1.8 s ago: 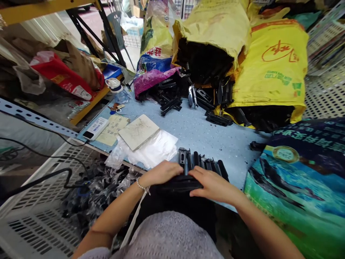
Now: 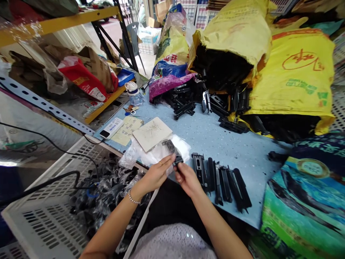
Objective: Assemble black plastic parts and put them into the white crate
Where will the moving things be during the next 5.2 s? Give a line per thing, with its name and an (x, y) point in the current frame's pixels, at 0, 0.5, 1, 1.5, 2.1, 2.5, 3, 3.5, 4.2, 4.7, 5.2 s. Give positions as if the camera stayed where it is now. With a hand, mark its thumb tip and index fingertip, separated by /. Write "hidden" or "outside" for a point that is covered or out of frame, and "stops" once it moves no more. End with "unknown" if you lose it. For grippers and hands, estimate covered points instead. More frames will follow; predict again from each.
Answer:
black plastic slotted part: (174, 156) (129, 195) hidden hidden hidden hidden hidden hidden hidden hidden hidden
black plastic slotted part: (199, 169) (199, 169) (196, 148) (181, 146) (181, 161) (169, 183) (130, 176) hidden hidden hidden hidden
black plastic slotted part: (211, 175) (211, 175) (211, 175) (211, 175) (211, 175) (211, 175) (211, 175) (203, 149) (180, 159) (173, 159) hidden
small clear plastic bag: (168, 150) (131, 197) hidden hidden hidden hidden hidden hidden hidden hidden hidden
small clear plastic bag: hidden hidden hidden (169, 154) (173, 150) (157, 173) (132, 179) hidden hidden hidden hidden
small clear plastic bag: hidden hidden hidden hidden hidden hidden hidden (179, 153) (174, 150) (170, 152) hidden
left hand: (168, 175)/(179, 160) (124, 197)/(128, 202) (175, 162)/(175, 162) (166, 150)/(170, 150) (166, 162)/(175, 149) (166, 194)/(173, 174) (129, 194)/(134, 190) (181, 153)/(181, 153) (164, 150)/(172, 141) (175, 182)/(184, 166) (134, 206)/(138, 199)
right hand: (176, 164)/(174, 163) (202, 163)/(189, 159) (202, 156)/(197, 154) (184, 153)/(183, 154) (183, 163)/(179, 167) (173, 184)/(166, 175) (214, 169)/(200, 164) (204, 157)/(201, 154) (190, 164)/(186, 157) (177, 176)/(173, 165) (224, 188)/(226, 185)

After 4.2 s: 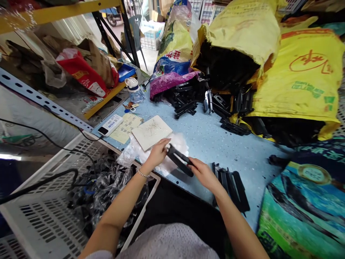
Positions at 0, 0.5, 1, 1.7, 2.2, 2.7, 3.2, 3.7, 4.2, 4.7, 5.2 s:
black plastic slotted part: (180, 160) (172, 163) hidden hidden hidden hidden hidden hidden hidden hidden hidden
black plastic slotted part: (220, 178) (220, 178) (217, 182) (182, 149) (189, 151) (190, 151) (188, 154) (192, 154) (193, 166) (142, 202) hidden
black plastic slotted part: (237, 191) (237, 191) (237, 191) (237, 191) (237, 191) (237, 191) (237, 191) (237, 191) (237, 191) (244, 203) (229, 190)
small clear plastic bag: hidden hidden hidden hidden (171, 156) (171, 155) (171, 156) (172, 154) (183, 151) (141, 197) hidden
left hand: (164, 150)/(172, 141) (173, 183)/(183, 167) (131, 204)/(135, 197) (173, 153)/(168, 151) (174, 154)/(166, 150) (168, 153)/(165, 155) (176, 156)/(170, 156) (163, 154)/(170, 153) (174, 172)/(188, 158) (134, 206)/(143, 199) (167, 168)/(168, 170)
right hand: (189, 165)/(185, 158) (176, 177)/(172, 165) (223, 190)/(224, 187) (185, 157)/(183, 158) (189, 159)/(186, 159) (189, 156)/(189, 158) (187, 160)/(184, 160) (193, 160)/(190, 159) (191, 169)/(187, 168) (230, 182)/(215, 171) (241, 181)/(233, 181)

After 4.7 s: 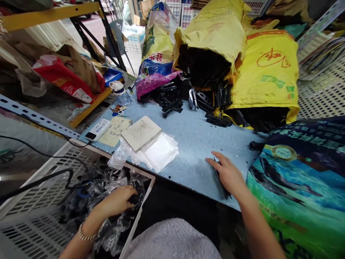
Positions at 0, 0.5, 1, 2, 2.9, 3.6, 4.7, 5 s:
black plastic slotted part: (223, 183) (215, 176) (194, 158) (167, 149) hidden hidden hidden hidden
black plastic slotted part: hidden hidden hidden hidden hidden hidden (231, 124) (219, 155)
small clear plastic bag: hidden (164, 149) (165, 149) (167, 143) hidden hidden hidden hidden
left hand: (128, 206)/(137, 198) (159, 165)/(159, 166) (161, 146)/(156, 146) (161, 163)/(172, 150) (134, 199)/(132, 202) unknown
right hand: (216, 170)/(202, 161) (227, 168)/(221, 169) (204, 163)/(202, 163) (172, 155)/(170, 154) (194, 153)/(191, 150) (213, 101)/(226, 90) (224, 135)/(222, 127) (213, 154)/(211, 154)

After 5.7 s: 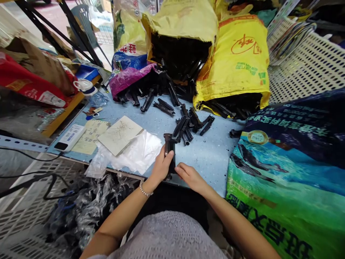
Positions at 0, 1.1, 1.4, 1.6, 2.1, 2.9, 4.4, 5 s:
black plastic slotted part: (170, 154) (174, 172) (174, 172) (174, 172) (174, 172) hidden hidden hidden
black plastic slotted part: hidden (170, 151) (166, 148) (166, 152) (170, 169) hidden hidden hidden
black plastic slotted part: hidden (183, 128) (183, 128) (183, 128) (181, 131) (166, 148) hidden hidden
right hand: (175, 168)/(178, 177) (181, 146)/(182, 149) (173, 156)/(174, 163) (174, 161)/(175, 167) (184, 136)/(185, 132) (174, 162)/(175, 168) (181, 155)/(181, 160) (178, 162)/(179, 169)

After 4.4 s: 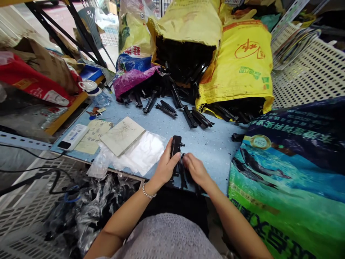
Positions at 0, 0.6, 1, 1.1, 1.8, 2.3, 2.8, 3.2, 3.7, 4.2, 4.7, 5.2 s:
black plastic slotted part: (176, 153) (178, 150) (190, 146) (178, 149) (170, 158) hidden hidden hidden hidden hidden hidden hidden
black plastic slotted part: (189, 117) (189, 117) (189, 117) (189, 117) (189, 118) (172, 159) (189, 149) (188, 145) (198, 138) (198, 135) (166, 153) (170, 156)
left hand: (180, 152)/(174, 139) (167, 140)/(187, 151) (172, 155)/(192, 163) (166, 141)/(185, 151) (174, 165)/(166, 149) (176, 154)/(179, 145) (180, 167)/(185, 161) (165, 156)/(193, 166) (177, 158)/(180, 151) (183, 156)/(181, 144) (166, 143)/(172, 147) unknown
right hand: (183, 158)/(182, 162) (180, 165)/(181, 172) (200, 141)/(199, 152) (186, 153)/(186, 164) (193, 123)/(194, 124) (184, 147)/(184, 147) (195, 148)/(193, 156) (196, 138)/(196, 147) (198, 133)/(196, 138) (196, 142)/(203, 129) (172, 176)/(172, 170) (197, 171)/(199, 162)

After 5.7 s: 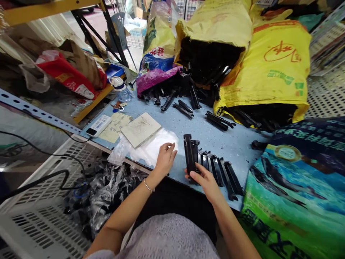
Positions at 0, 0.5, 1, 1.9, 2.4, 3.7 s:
black plastic slotted part: (190, 156) (165, 144) (165, 143) (164, 150) (118, 186) hidden
black plastic slotted part: (190, 160) (190, 160) (190, 160) (190, 160) (190, 160) (165, 148)
small clear plastic bag: hidden (156, 152) (155, 152) (163, 145) (121, 186) hidden
small clear plastic bag: hidden hidden hidden hidden (161, 149) (165, 143)
left hand: (179, 153)/(180, 149) (161, 151)/(160, 152) (159, 150)/(155, 150) (160, 171)/(170, 156) (114, 193)/(117, 192) (158, 162)/(169, 150)
right hand: (188, 171)/(187, 163) (171, 155)/(168, 155) (169, 153)/(166, 153) (168, 162)/(165, 161) (199, 150)/(191, 150) (168, 156)/(166, 156)

